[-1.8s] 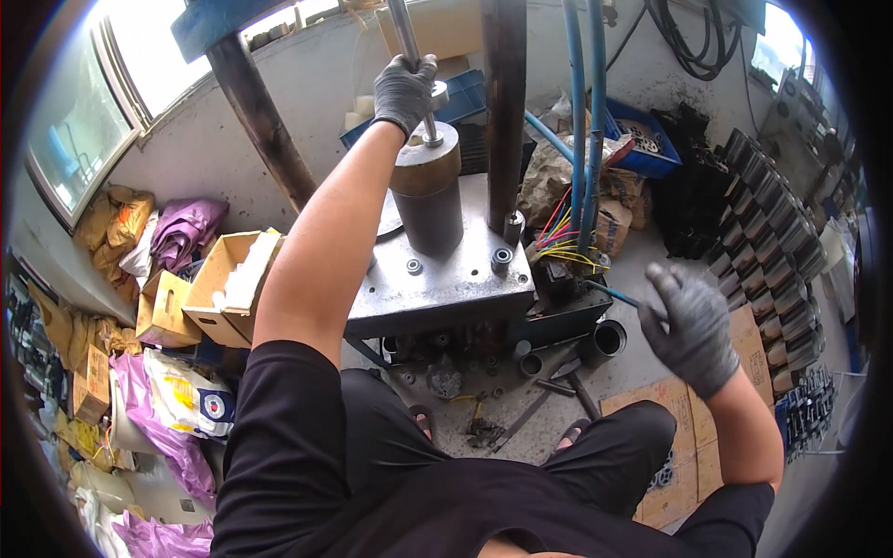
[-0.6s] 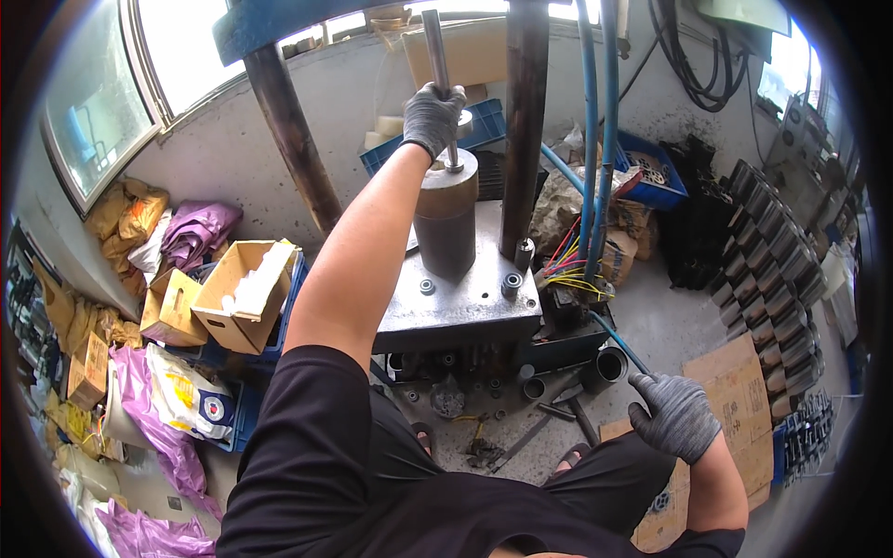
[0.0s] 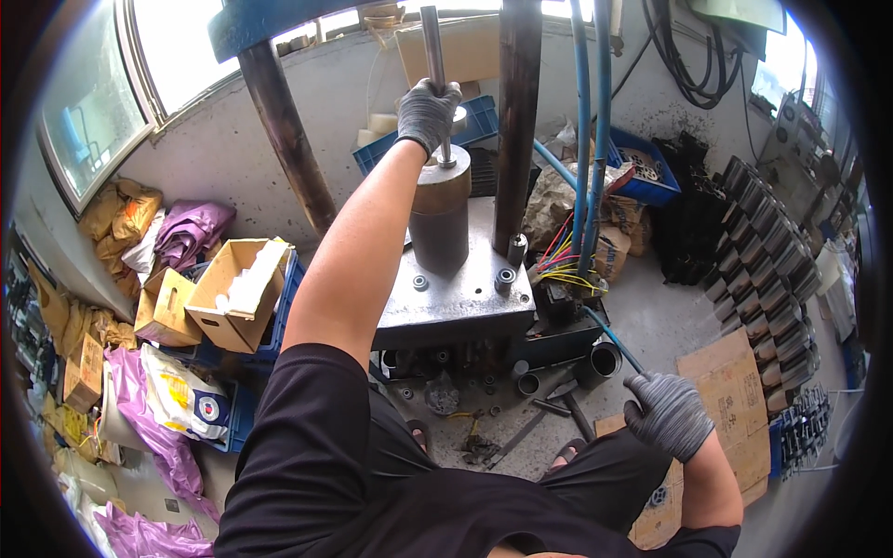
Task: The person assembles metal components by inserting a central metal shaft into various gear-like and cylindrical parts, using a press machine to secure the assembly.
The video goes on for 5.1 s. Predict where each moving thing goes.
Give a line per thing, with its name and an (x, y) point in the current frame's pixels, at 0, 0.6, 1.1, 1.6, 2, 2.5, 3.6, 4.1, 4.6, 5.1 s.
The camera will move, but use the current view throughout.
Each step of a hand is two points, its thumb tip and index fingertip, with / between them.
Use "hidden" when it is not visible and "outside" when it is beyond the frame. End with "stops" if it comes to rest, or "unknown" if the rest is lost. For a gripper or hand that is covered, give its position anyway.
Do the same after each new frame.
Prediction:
blue press lever with ball knob: (621, 346) (620, 352) (622, 358) (640, 295) (625, 330) (620, 358) (634, 301) (617, 357) stops
right hand: (630, 405)/(633, 386) (627, 418)/(631, 408) (627, 427)/(635, 420) (662, 237)/(665, 202) (645, 350)/(652, 317) (621, 429)/(629, 418) (654, 252)/(655, 222) (615, 427)/(625, 416) (625, 411)/(632, 406) (625, 417)/(634, 413)

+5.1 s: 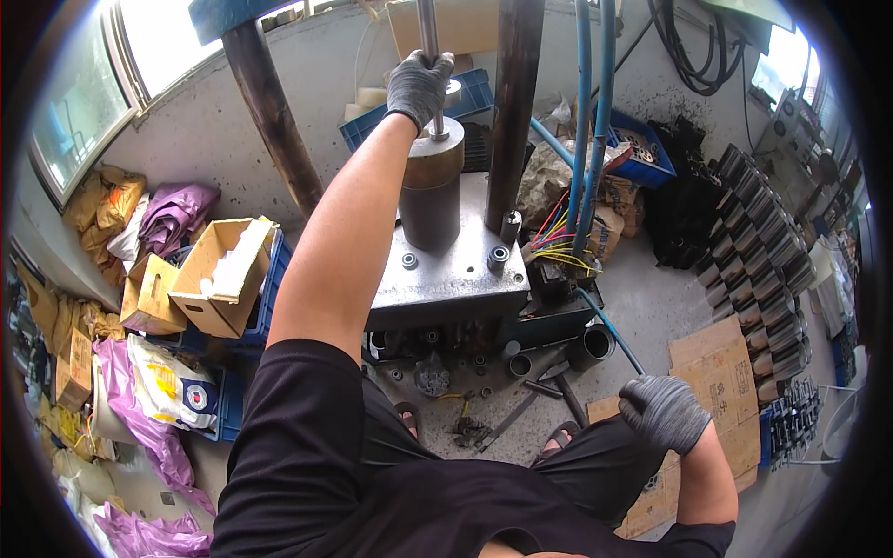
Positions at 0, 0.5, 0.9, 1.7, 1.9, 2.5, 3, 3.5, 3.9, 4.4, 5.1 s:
blue press lever with ball knob: (615, 336) (618, 332) (633, 271) (636, 294) (619, 318) (638, 328) stops
steel pressing sleeve tube: (427, 27) (429, 29) (427, 35) (445, 273) (461, 273) stops
shaft assembly with wheel and bearings: (441, 93) (442, 94) (440, 95) (486, 340) (489, 339) (530, 387) (525, 361) (490, 352) (477, 351) (492, 361) (685, 332)
left hand: (449, 55)/(440, 67) (449, 54)/(442, 64) (449, 53)/(442, 65) (471, 299)/(483, 308) (480, 296)/(483, 307) (520, 374)/(528, 356) (505, 342)/(517, 306) (492, 350)/(493, 328) (475, 349)/(478, 328) (492, 362)/(499, 347) (472, 373)/(484, 368)
right hand: (623, 404)/(631, 399) (630, 387)/(633, 375) (666, 204)/(667, 193) (668, 261)/(670, 249) (648, 337)/(651, 323) (540, 346)/(520, 376) (538, 342)/(516, 337) (508, 367)/(501, 338) (516, 373)/(517, 358) (494, 363)/(489, 364) (694, 329)/(679, 329)

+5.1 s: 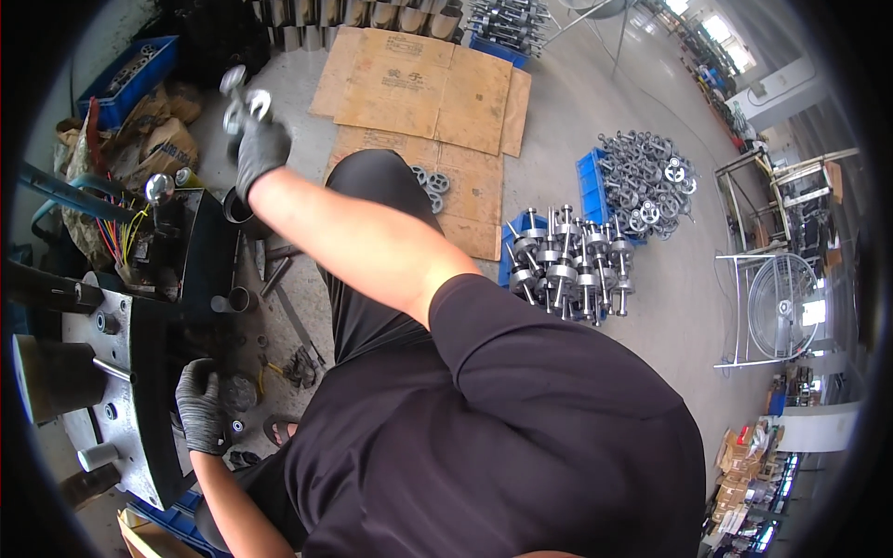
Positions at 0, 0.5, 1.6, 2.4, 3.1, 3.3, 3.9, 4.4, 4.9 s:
shaft assembly with wheel and bearings: (247, 109) (548, 145) hidden hidden hidden hidden hidden hidden hidden
stepped steel shaft: hidden hidden hidden hidden (294, 450) (302, 451) outside (124, 376) (135, 359)
left hand: (213, 378)/(210, 363) (212, 381)/(213, 341) (164, 525)/(157, 517) (322, 462)/(318, 467) (314, 459)/(314, 459) (313, 448)/(318, 453) outside/(178, 555) (142, 405)/(143, 386) (164, 378)/(149, 379)
right hand: (244, 99)/(244, 115) (548, 134)/(561, 109) (260, 250)/(231, 248) (236, 231)/(221, 245) (229, 240)/(215, 255) (198, 274)/(181, 290) (124, 299)/(106, 292) (101, 319)/(100, 312) (103, 304)/(96, 306)

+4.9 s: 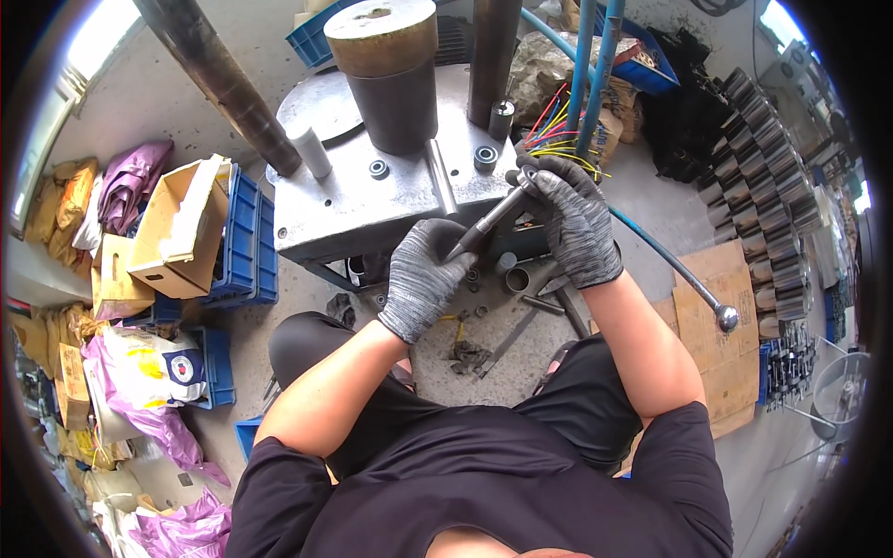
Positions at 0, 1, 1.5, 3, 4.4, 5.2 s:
stepped steel shaft: (488, 222) (657, 307) (620, 431) hidden hidden (462, 248)
small ball bearing: (527, 181) (672, 298) hidden hidden hidden (451, 240)
spoked metal gear wheel: hidden (622, 411) (622, 411) hidden hidden (509, 304)
left hand: (472, 258)/(461, 236) (468, 329)/(478, 306) (449, 329)/(457, 311) (420, 334)/(422, 319) (469, 337)/(473, 315) (503, 286)/(503, 283)
right hand: (545, 175)/(535, 161) (649, 290)/(650, 309) (640, 430)/(625, 428) (589, 408)/(591, 416) (616, 384)/(626, 377) (573, 261)/(560, 248)

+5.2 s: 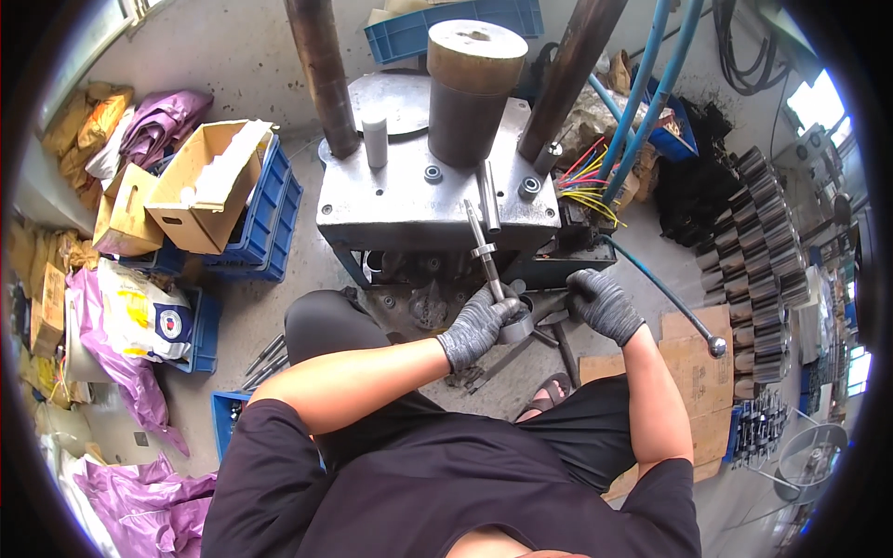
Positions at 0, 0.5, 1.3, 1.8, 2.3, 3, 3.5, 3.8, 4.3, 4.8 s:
blue press lever with ball knob: (664, 289) (664, 289) (664, 289) (664, 289) (664, 289) (654, 272) (650, 273) (627, 299) stops
steel pressing sleeve tube: (488, 195) (483, 195) (475, 144) outside outside outside outside outside outside outside
stepped steel shaft: (487, 262) (491, 284) (482, 238) outside (451, 1) (450, 9) (465, 7) (469, 7) (475, 7) (477, 3)
small ball bearing: (483, 251) (490, 274) (481, 221) outside outside outside outside outside outside outside
spoked metal gear wheel: (513, 324) (488, 351) (456, 273) (454, 19) (447, 35) (452, 38) (463, 43) (469, 42) (475, 44) (478, 42)
left hand: (518, 302)/(518, 300) (514, 322)/(510, 329) (498, 259)/(498, 255) outside (468, 12)/(467, 11) (463, 0)/(460, 3) (486, 8)/(474, 5) (492, 3)/outside (485, 3)/outside outside
right hand: (580, 291)/(571, 278) (558, 304)/(555, 290) (538, 328)/(543, 323) (544, 327)/(529, 318) (538, 340)/(535, 331) (667, 323)/(673, 310) (666, 326)/(663, 312) (619, 380)/(622, 370) (624, 376)/(626, 363) (631, 374)/(633, 368)

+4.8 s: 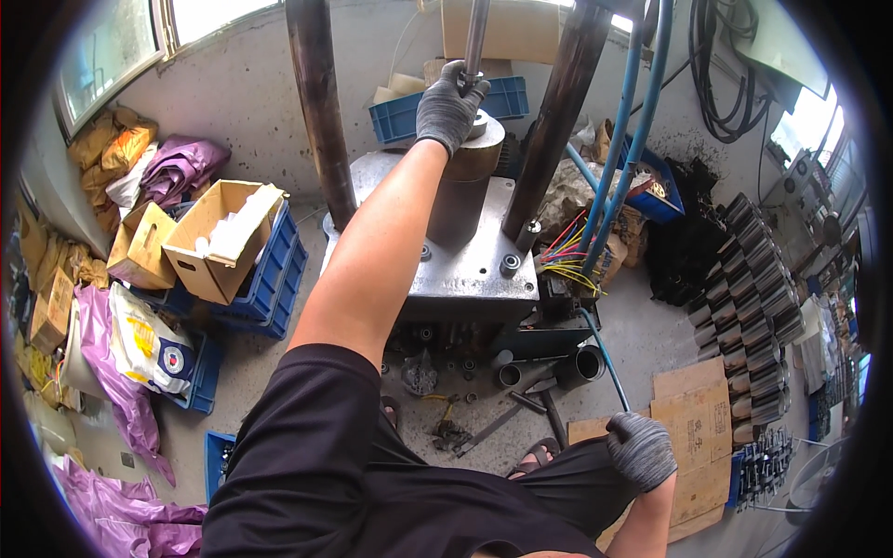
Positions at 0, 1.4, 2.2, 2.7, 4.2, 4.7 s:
blue press lever with ball knob: (610, 365) (615, 353) (614, 340) (613, 356) stops
steel pressing sleeve tube: (476, 35) (477, 49) (468, 56) (470, 60) (470, 67) (471, 68)
small ball bearing: (472, 78) (475, 84) (468, 82) (471, 84) (470, 96) (471, 95)
left hand: (486, 86)/(470, 71) (482, 91)/(473, 79) (451, 70)/(455, 70) (459, 73)/(467, 80) (456, 85)/(468, 89) (456, 85)/(468, 91)
right hand: (611, 433)/(613, 427) (623, 424)/(621, 409) (639, 403)/(635, 378) (617, 427)/(617, 415) (625, 418)/(625, 405) (632, 414)/(630, 399)

